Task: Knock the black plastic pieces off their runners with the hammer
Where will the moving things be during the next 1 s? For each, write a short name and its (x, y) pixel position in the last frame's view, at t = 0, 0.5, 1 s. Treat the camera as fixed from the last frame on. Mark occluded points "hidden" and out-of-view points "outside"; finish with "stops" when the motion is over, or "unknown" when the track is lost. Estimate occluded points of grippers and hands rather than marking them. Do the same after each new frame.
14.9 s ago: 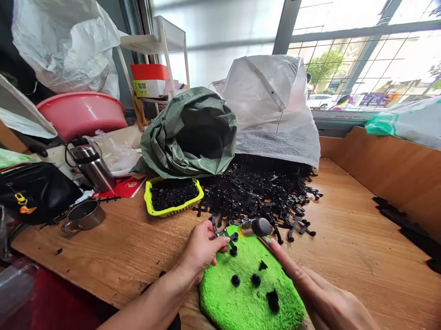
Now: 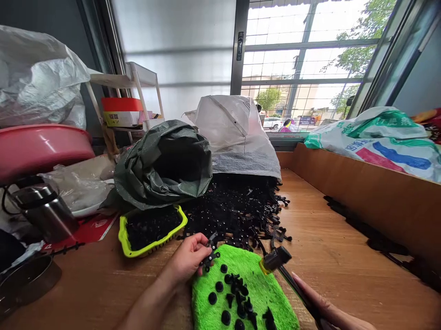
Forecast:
black plastic runner: (209, 253) (215, 262) (215, 259)

